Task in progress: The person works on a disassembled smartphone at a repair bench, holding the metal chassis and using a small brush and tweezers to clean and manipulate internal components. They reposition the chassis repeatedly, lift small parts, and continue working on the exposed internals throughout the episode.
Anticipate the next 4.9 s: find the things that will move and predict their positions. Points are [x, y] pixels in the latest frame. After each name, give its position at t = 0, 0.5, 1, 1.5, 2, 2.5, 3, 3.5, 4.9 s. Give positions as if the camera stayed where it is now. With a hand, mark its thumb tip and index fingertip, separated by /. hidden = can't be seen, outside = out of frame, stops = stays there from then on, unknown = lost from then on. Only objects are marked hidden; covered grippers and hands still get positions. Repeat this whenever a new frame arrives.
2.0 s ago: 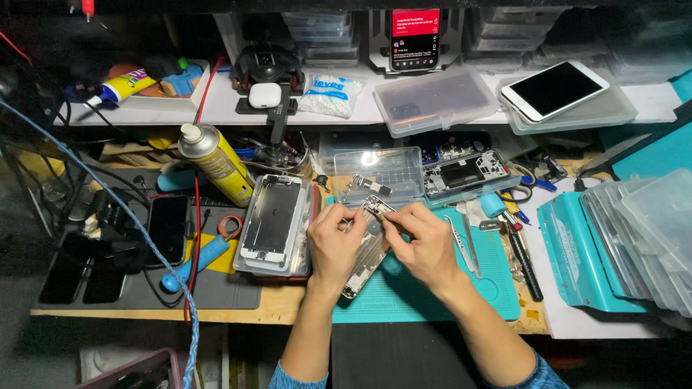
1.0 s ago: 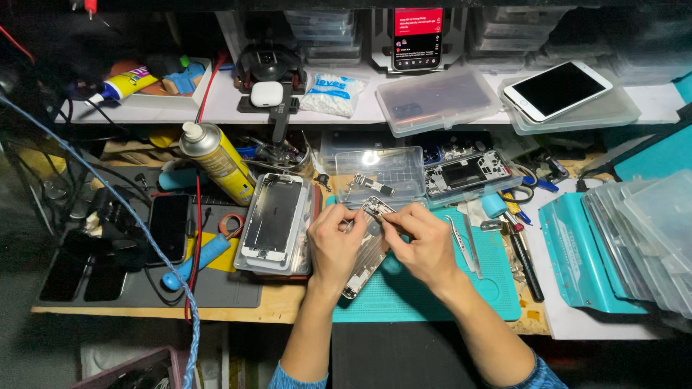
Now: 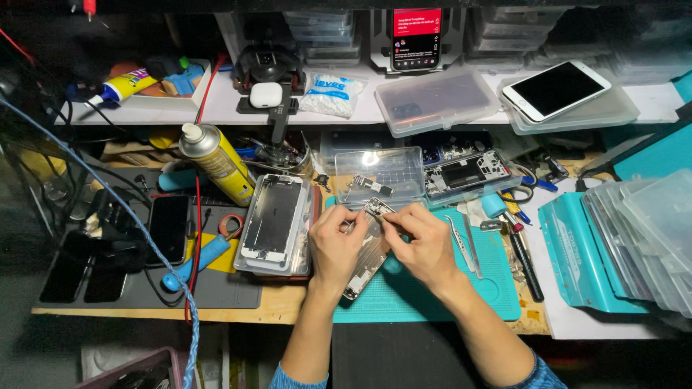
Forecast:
small brass-handled tool: [391, 224] [398, 228] [397, 233] [397, 234] [397, 235] [397, 240] [397, 240] [398, 227] [396, 225]
right hand: [385, 223]/[386, 215] [390, 229]/[388, 217] [387, 236]/[386, 222] [388, 235]/[386, 222] [389, 238]/[386, 225] [389, 243]/[384, 232] [388, 244]/[383, 232] [392, 228]/[389, 215] [389, 226]/[389, 215]

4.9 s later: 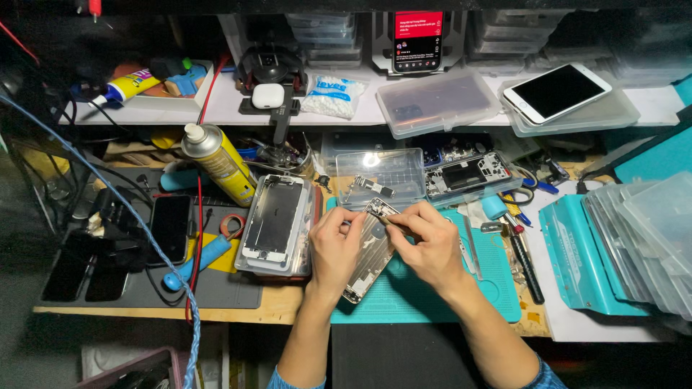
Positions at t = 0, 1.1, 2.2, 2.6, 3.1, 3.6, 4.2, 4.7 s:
metal smartphone chassis: [369, 251] [368, 250] [369, 250] [369, 250] [369, 250] [369, 250] [372, 248] [397, 241]
small brass-handled tool: [397, 226] [397, 226] [396, 228] [396, 227] [395, 228] [395, 227] [396, 226] [425, 221]
left hand: [362, 215]/[358, 218] [363, 216]/[358, 219] [365, 215]/[355, 219] [365, 216]/[355, 218] [365, 217]/[354, 219] [364, 216]/[354, 219] [369, 214]/[358, 218] [396, 208]/[391, 202]
right hand: [390, 227]/[389, 216] [389, 227]/[389, 216] [387, 226]/[388, 216] [387, 225]/[388, 216] [387, 225]/[387, 217] [386, 225]/[388, 216] [389, 226]/[390, 215] [417, 219]/[420, 209]

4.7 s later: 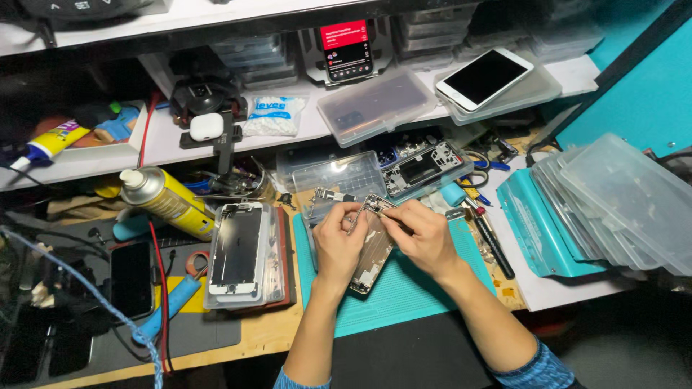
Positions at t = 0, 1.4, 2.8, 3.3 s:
metal smartphone chassis: [371, 245] [342, 211] [361, 248] [360, 257]
small brass-handled tool: [394, 220] [426, 200] [388, 195] [386, 202]
left hand: [364, 213]/[358, 207] [325, 208]/[317, 200] [352, 224]/[349, 208] [363, 224]/[355, 213]
right hand: [386, 220]/[386, 210] [418, 200]/[418, 195] [371, 207]/[370, 202] [373, 212]/[377, 213]

